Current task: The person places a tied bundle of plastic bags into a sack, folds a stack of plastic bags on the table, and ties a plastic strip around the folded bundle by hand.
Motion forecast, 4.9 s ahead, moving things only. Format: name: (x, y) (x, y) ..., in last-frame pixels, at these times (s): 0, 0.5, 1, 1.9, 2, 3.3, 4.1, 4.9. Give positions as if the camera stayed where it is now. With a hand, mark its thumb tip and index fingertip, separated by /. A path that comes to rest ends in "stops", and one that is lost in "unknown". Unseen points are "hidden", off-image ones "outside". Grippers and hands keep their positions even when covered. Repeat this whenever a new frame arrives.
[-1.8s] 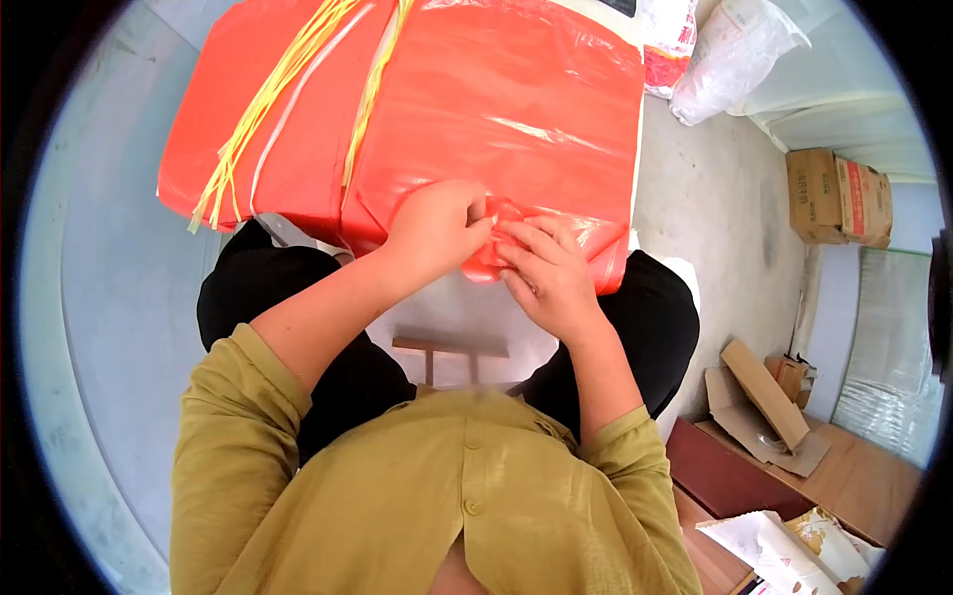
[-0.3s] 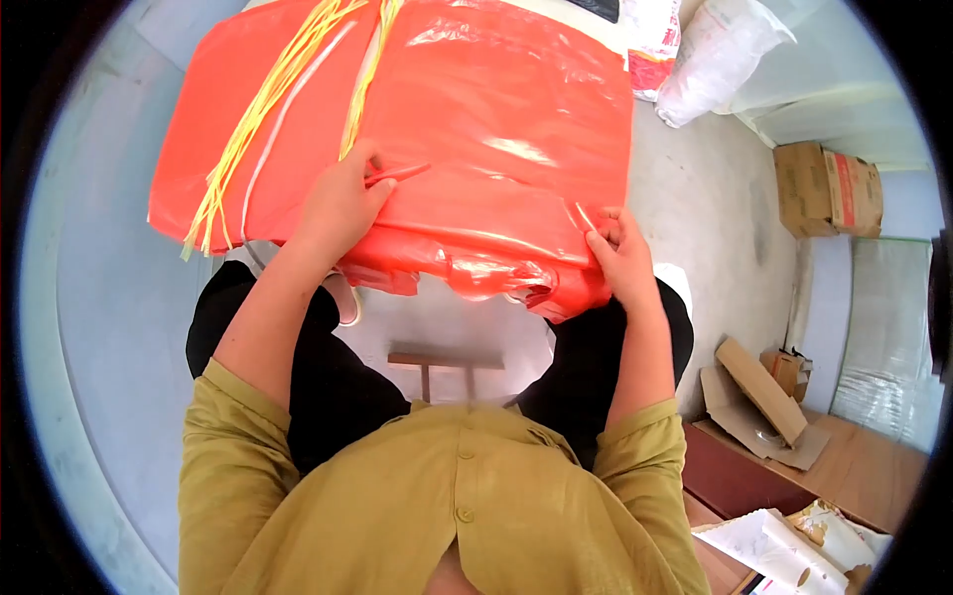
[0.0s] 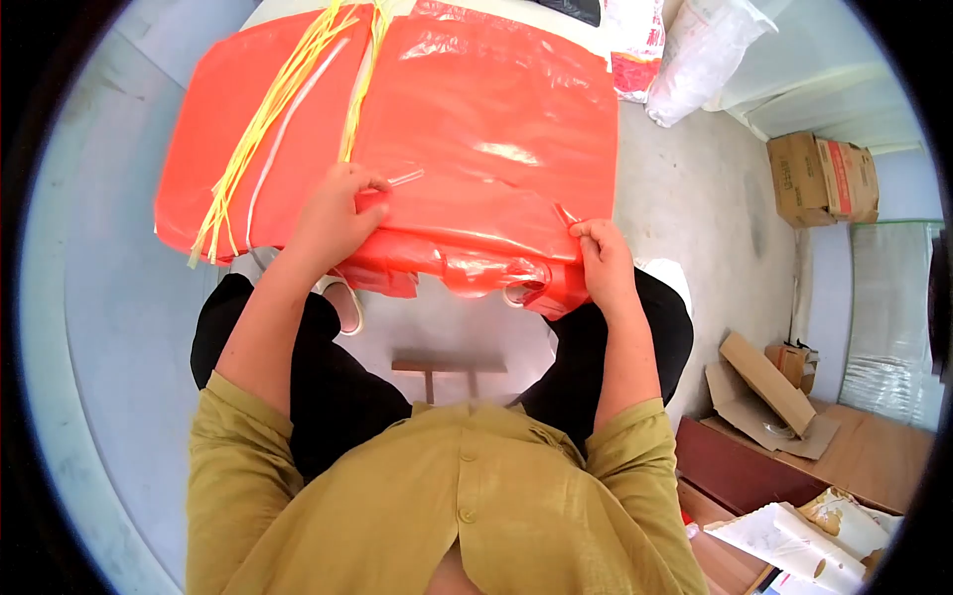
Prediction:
folded bundle of red plastic bags: (474, 213) (481, 204) (486, 210) (482, 196) (483, 195) (481, 176) (476, 189) (541, 111)
left hand: (374, 209)/(377, 183) (366, 218)/(389, 185) (363, 175)/(361, 178) (371, 172)/(374, 146) (372, 174)/(373, 149) (373, 146)/(371, 145) (447, 217)/(468, 165) (422, 194)/(442, 172)
right hand: (577, 242)/(578, 228) (601, 257)/(580, 217) (612, 214)/(612, 209) (594, 218)/(592, 195) (591, 219)/(593, 198) (597, 186)/(596, 187) (485, 223)/(485, 164) (634, 109)/(677, 74)

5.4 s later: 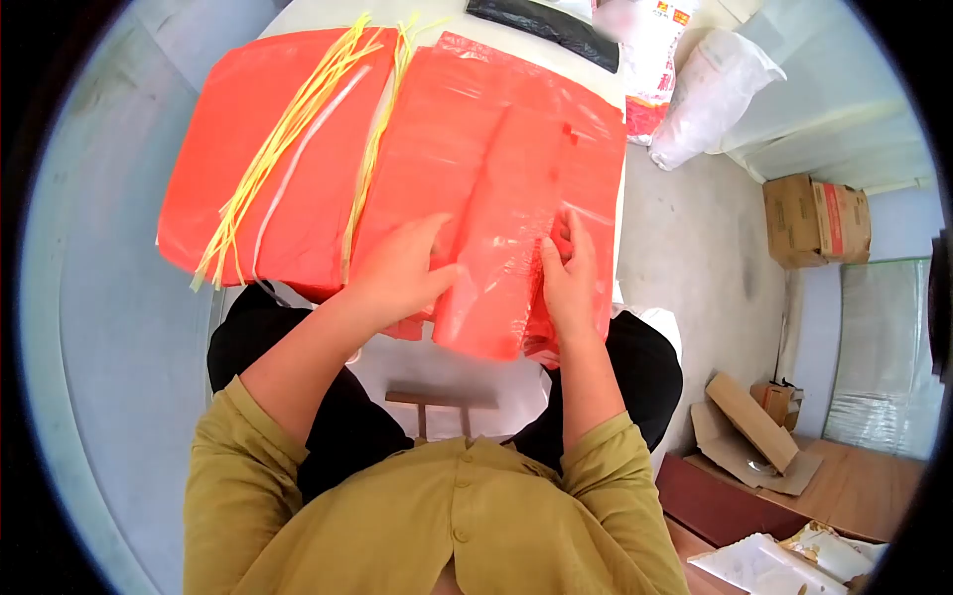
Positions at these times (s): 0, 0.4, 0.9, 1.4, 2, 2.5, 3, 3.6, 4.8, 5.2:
folded bundle of red plastic bags: (506, 231) (510, 223) (505, 197) (500, 191) (494, 200) (492, 215) (477, 215) (487, 226) (490, 237) (469, 250)
yellow plastic strip: hidden hidden hidden hidden hidden hidden hidden hidden (402, 168) (437, 168)
left hand: (451, 276)/(442, 214) (504, 277)/(494, 205) (504, 285)/(525, 221) (504, 288)/(525, 240) (497, 311)/(521, 263) (495, 324)/(522, 275) (473, 332)/(506, 292) (243, 203)/(234, 195) (405, 218)/(410, 225) (442, 209)/(465, 221)
right hand: (541, 242)/(571, 208) (527, 210)/(568, 173) (519, 171)/(538, 129) (517, 143)/(525, 108) (497, 144)/(519, 107) (509, 221)/(561, 178) (492, 223)/(550, 169) (502, 222)/(549, 173) (519, 214)/(496, 204) (511, 220)/(489, 214)

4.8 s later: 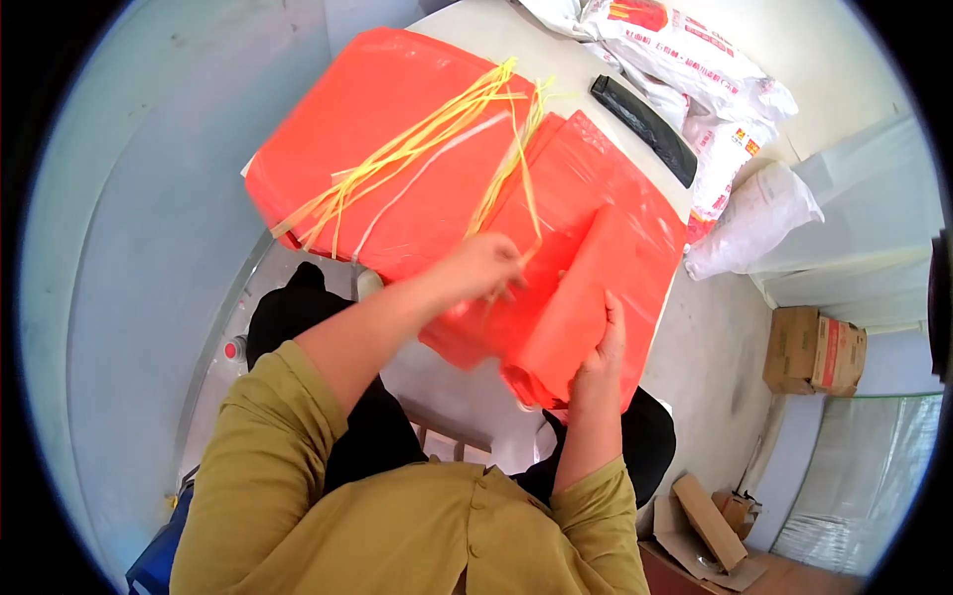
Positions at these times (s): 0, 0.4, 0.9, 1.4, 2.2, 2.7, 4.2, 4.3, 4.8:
folded bundle of red plastic bags: (579, 305) (560, 310) (571, 302) (586, 305) (594, 300) (587, 301) (604, 311) (603, 309) (604, 317)
yellow plastic strip: (533, 223) (559, 234) (544, 232) (602, 346) (621, 331) (631, 293) (616, 283) (615, 288) (609, 305)
left hand: (524, 266)/(520, 272) (554, 270)/(562, 284) (554, 294)/(558, 252) (561, 300)/(552, 273) (560, 302)/(541, 279) (539, 257)/(539, 254) (599, 288)/(592, 287) (601, 280)/(591, 286) (602, 294)/(591, 301)
right hand: (603, 293)/(585, 279) (597, 296)/(577, 284) (591, 327)/(587, 344) (636, 321)/(624, 329) (648, 330)/(633, 310) (623, 306)/(624, 280) (613, 294)/(611, 277) (613, 296)/(620, 274) (606, 308)/(604, 306)

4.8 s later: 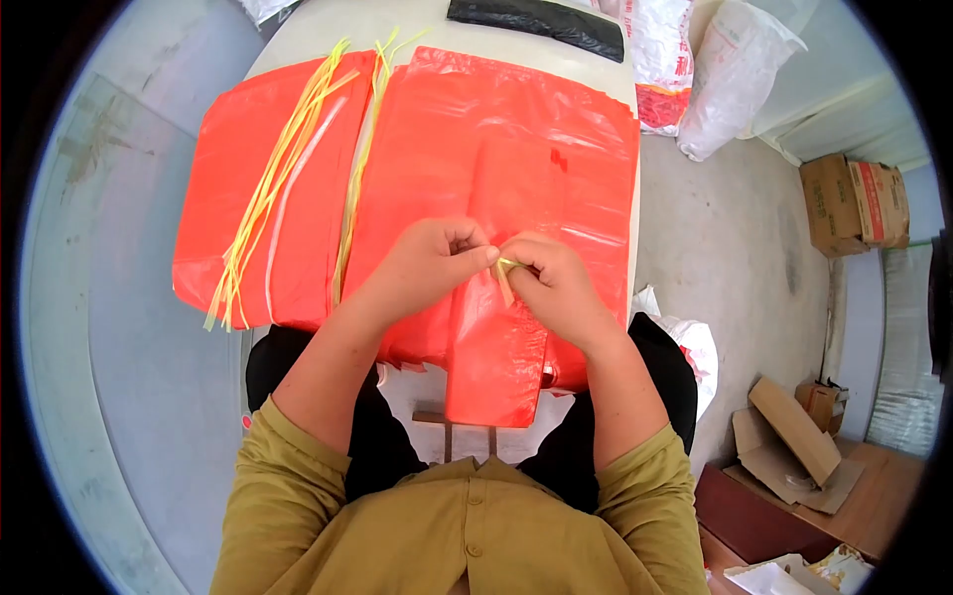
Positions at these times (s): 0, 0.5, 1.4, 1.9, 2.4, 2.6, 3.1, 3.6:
yellow plastic strip: (503, 265) (498, 255) (476, 263) (501, 254) (492, 255) (494, 259) (495, 266) (494, 269)
left hand: (493, 254)/(484, 267) (464, 244)/(442, 247) (463, 251)/(453, 262) (491, 266)/(491, 255) (485, 256)/(473, 257) (488, 269)/(478, 267) (482, 260)/(476, 257) (457, 227)/(451, 220)
right hand: (508, 268)/(503, 267) (528, 257)/(540, 264) (488, 262)/(489, 262) (497, 256)/(494, 257) (494, 262)/(493, 251) (498, 264)/(492, 245) (501, 267)/(497, 264) (528, 291)/(527, 265)

